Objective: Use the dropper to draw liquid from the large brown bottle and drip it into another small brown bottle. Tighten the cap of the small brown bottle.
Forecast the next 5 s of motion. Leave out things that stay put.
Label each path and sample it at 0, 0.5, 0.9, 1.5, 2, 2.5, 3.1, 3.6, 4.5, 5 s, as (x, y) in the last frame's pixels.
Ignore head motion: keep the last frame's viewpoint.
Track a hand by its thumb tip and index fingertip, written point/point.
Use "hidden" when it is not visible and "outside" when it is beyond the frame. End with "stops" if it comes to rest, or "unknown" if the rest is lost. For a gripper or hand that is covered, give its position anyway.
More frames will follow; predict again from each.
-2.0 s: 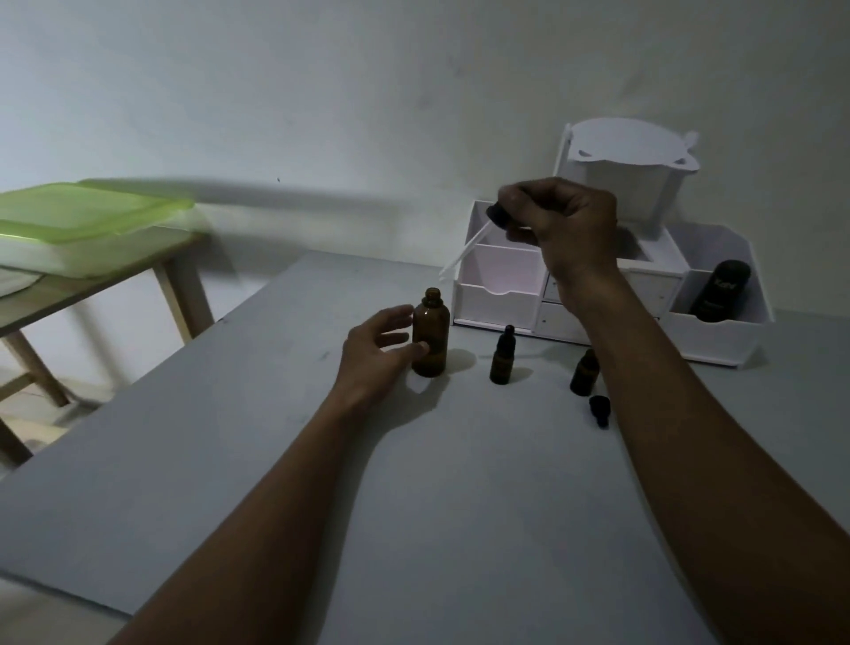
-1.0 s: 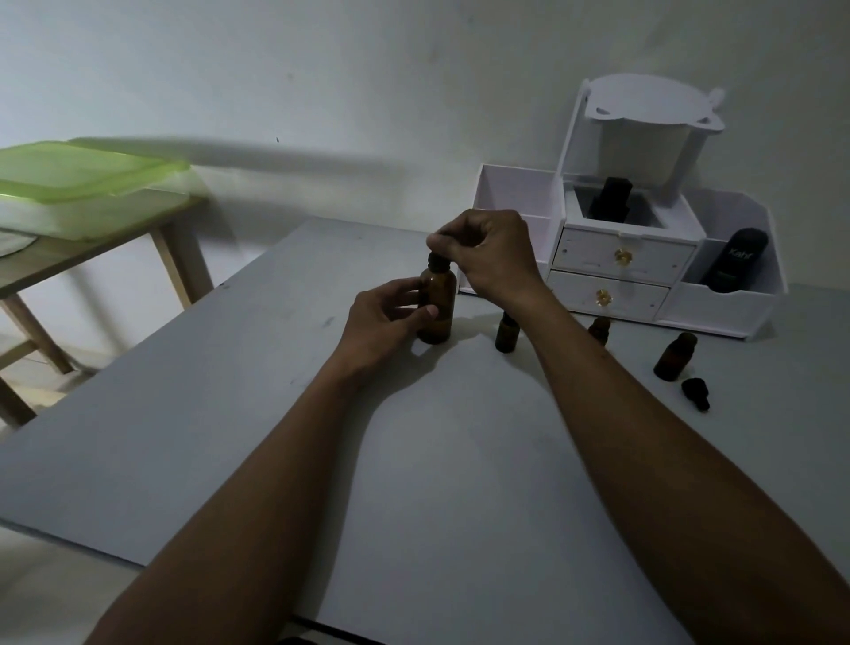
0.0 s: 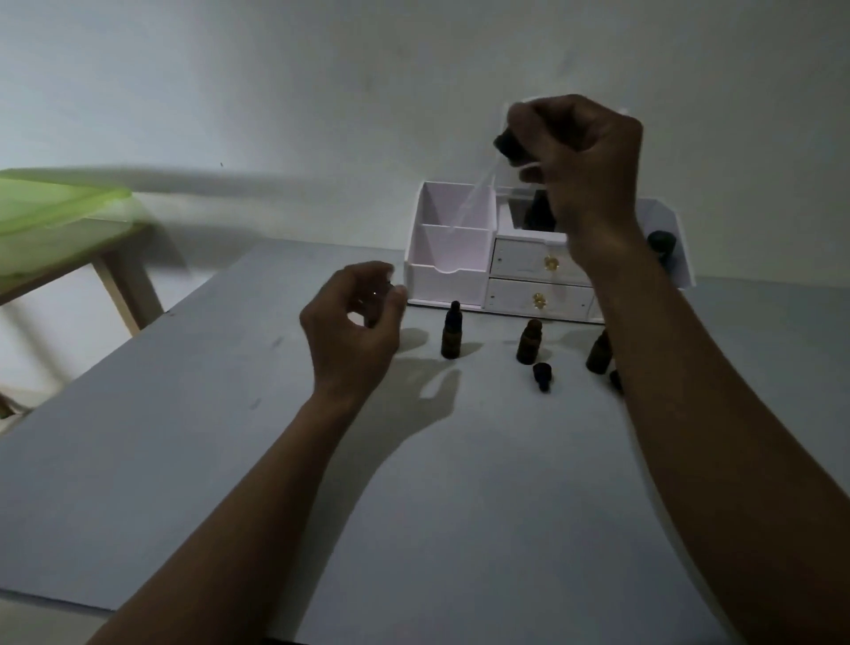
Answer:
large glass dropper with black cap: (509, 146) (585, 230) (570, 250) (564, 261) (592, 213) (445, 186) (390, 221) (376, 277) stops
small black dropper cap: (542, 375) (542, 375) (542, 375) (542, 375) (542, 375) (542, 375) hidden hidden hidden (572, 301)
left hand: (397, 285)/(386, 267) (539, 344)/(511, 309) (540, 349)/(520, 318) (531, 348)/(531, 327) (532, 332)/(514, 296) (369, 302)/(342, 271) (383, 321)/(374, 290) (379, 323)/(368, 289) (519, 349)/(503, 303) (536, 350)/(520, 321)
right hand: (517, 115)/(518, 116) (580, 202)/(586, 200) (566, 224)/(568, 222) (559, 234)/(562, 234) (593, 184)/(596, 180) (454, 167)/(458, 162) (387, 200)/(389, 190) (364, 260)/(373, 240) (550, 363)/(562, 350) (557, 314)/(563, 292)

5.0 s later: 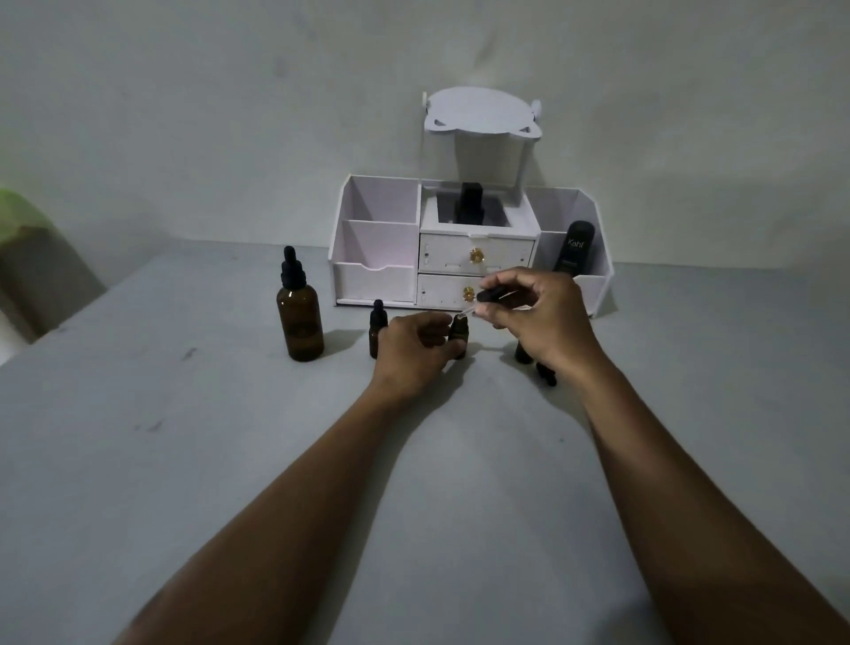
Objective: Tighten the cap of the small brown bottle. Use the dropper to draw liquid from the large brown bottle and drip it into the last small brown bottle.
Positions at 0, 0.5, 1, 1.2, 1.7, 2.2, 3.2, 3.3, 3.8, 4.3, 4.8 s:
small black dropper cap: (490, 295) (458, 308) (460, 313) stops
left hand: (462, 345)/(448, 317) (459, 343)/(458, 323) (457, 345)/(457, 324) (457, 345)/(458, 325) (457, 344)/(456, 322) (456, 345)/(456, 322) (458, 345)/(456, 322) (458, 346)/(456, 323) (448, 346)/(435, 311) (294, 324)/(263, 285) (292, 340)/(287, 305)
right hand: (477, 309)/(483, 286) (461, 318)/(452, 281) (465, 316)/(458, 290) (454, 315)/(462, 290) (464, 313)/(461, 294) (460, 307)/(466, 290) (468, 316)/(465, 298) (467, 315)/(465, 299) (475, 274)/(473, 255) (310, 253)/(316, 235) (282, 257)/(287, 254)

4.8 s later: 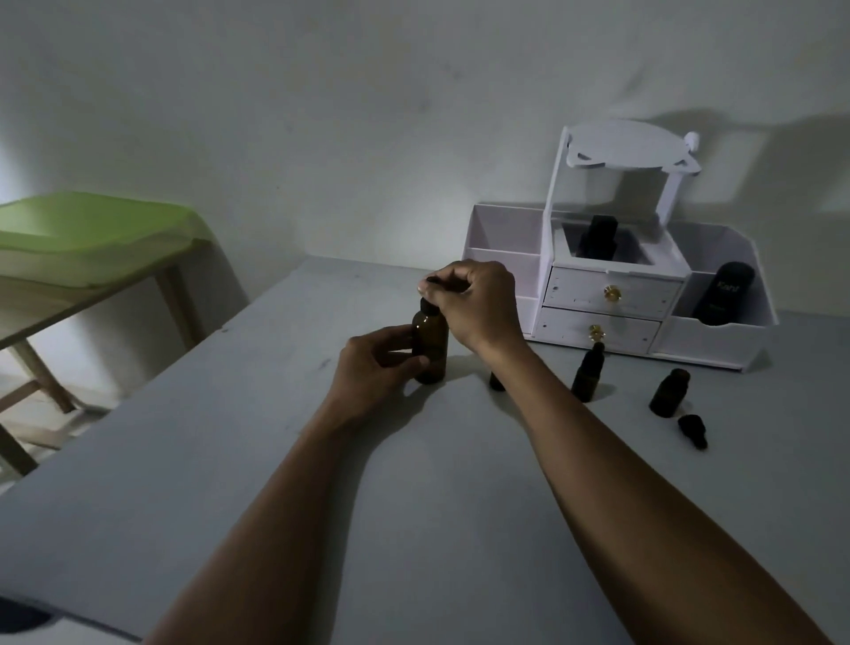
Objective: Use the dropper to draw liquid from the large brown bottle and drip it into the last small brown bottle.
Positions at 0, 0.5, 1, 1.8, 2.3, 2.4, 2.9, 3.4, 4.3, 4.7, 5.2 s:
large glass dropper with black cap: (430, 302) (444, 250) (706, 177) (736, 296) (733, 305) (734, 303) (785, 256) (579, 223) (432, 297) (432, 305) (436, 272)
left hand: (422, 362)/(417, 327) (423, 364)/(412, 323) (537, 332)/(520, 314) (695, 399)/(652, 360) (682, 404)/(671, 377) (681, 404)/(671, 378) (684, 417)/(652, 369) (429, 316)/(408, 289) (429, 357)/(420, 321) stops
right hand: (425, 283)/(428, 280) (439, 229)/(439, 228) (706, 144)/(704, 140) (727, 278)/(727, 274) (716, 280)/(728, 284) (718, 279)/(730, 283) (778, 225)/(791, 222) (587, 200)/(586, 195) (428, 277)/(432, 274) (425, 283)/(429, 283) (433, 251)/(434, 254)

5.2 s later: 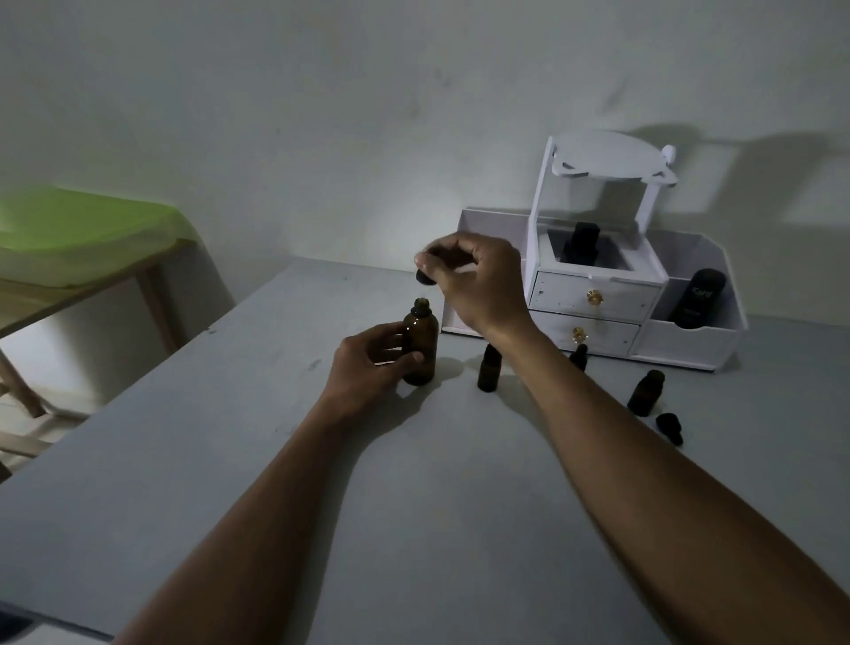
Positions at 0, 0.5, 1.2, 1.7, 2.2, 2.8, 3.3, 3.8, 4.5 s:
large glass dropper with black cap: (426, 275) (647, 192) (712, 296) (699, 316) (730, 276) (521, 226) (460, 241) (422, 306) (420, 299)
left hand: (418, 359)/(410, 321) (479, 331)/(459, 300) (674, 405)/(631, 361) (654, 402)/(650, 380) (667, 414)/(635, 365) (410, 326)/(387, 294) (417, 360)/(411, 324) stops
right hand: (422, 255)/(424, 258) (663, 157)/(661, 156) (706, 277)/(711, 275) (692, 298)/(700, 298) (725, 251)/(735, 249) (529, 204)/(534, 200) (456, 215)/(463, 215) (409, 283)/(417, 281) (408, 276)/(417, 279)

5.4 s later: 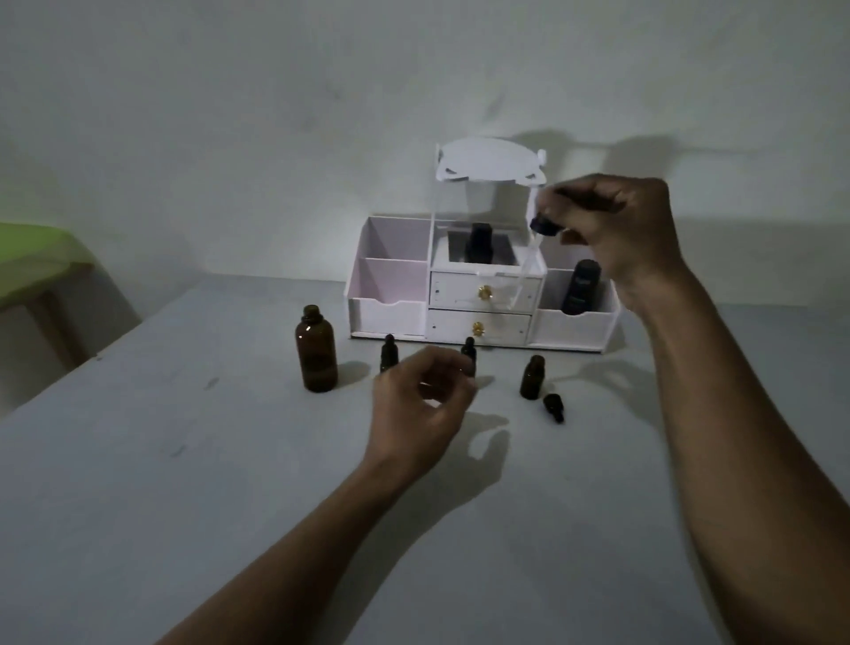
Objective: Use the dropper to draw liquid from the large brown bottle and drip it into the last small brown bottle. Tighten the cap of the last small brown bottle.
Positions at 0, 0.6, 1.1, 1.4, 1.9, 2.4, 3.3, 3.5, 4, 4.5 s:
large glass dropper with black cap: (545, 225) (573, 281) (566, 291) (566, 294) (574, 277) (468, 232) (317, 265) (314, 314) stops
left hand: (475, 380)/(471, 362) (547, 381)/(521, 349) (543, 382)/(538, 361) (543, 382)/(538, 360) (551, 386)/(525, 350) (332, 341)/(318, 312) (316, 356)/(306, 324) (316, 354)/(306, 324) (303, 351)/(276, 314) (489, 382)/(488, 360)
right hand: (538, 199)/(540, 195) (564, 263)/(569, 259) (557, 274)/(563, 272) (557, 275)/(562, 277) (567, 256)/(573, 254) (470, 213)/(476, 202) (306, 248)/(312, 238) (301, 296)/(307, 285) (374, 279)/(379, 259) (545, 404)/(562, 370)

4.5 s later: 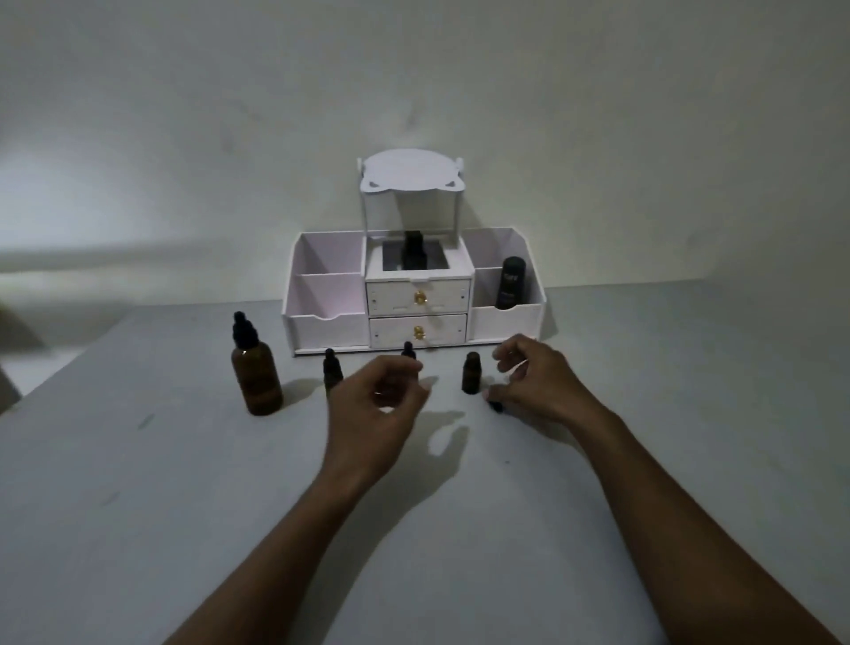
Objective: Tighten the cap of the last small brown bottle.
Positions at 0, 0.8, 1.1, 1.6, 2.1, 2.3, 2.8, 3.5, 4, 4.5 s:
small black dropper cap: (495, 403) (508, 331) (484, 337) (476, 356) stops
left hand: (425, 384)/(421, 363) (482, 380)/(469, 359) (481, 378)/(474, 358) (484, 377)/(481, 359) (481, 379)/(481, 362) (481, 379)/(481, 361) (484, 379)/(473, 354) (236, 360)/(207, 332) (256, 381)/(245, 350) (255, 381)/(245, 351)
right hand: (484, 397)/(496, 363) (500, 340)/(498, 323) (480, 349)/(476, 314) (477, 350)/(474, 332) (472, 349)/(477, 331) (471, 353)/(477, 339) (473, 353)/(476, 331) (280, 322)/(279, 293) (230, 329)/(238, 308) (221, 336)/(237, 304)

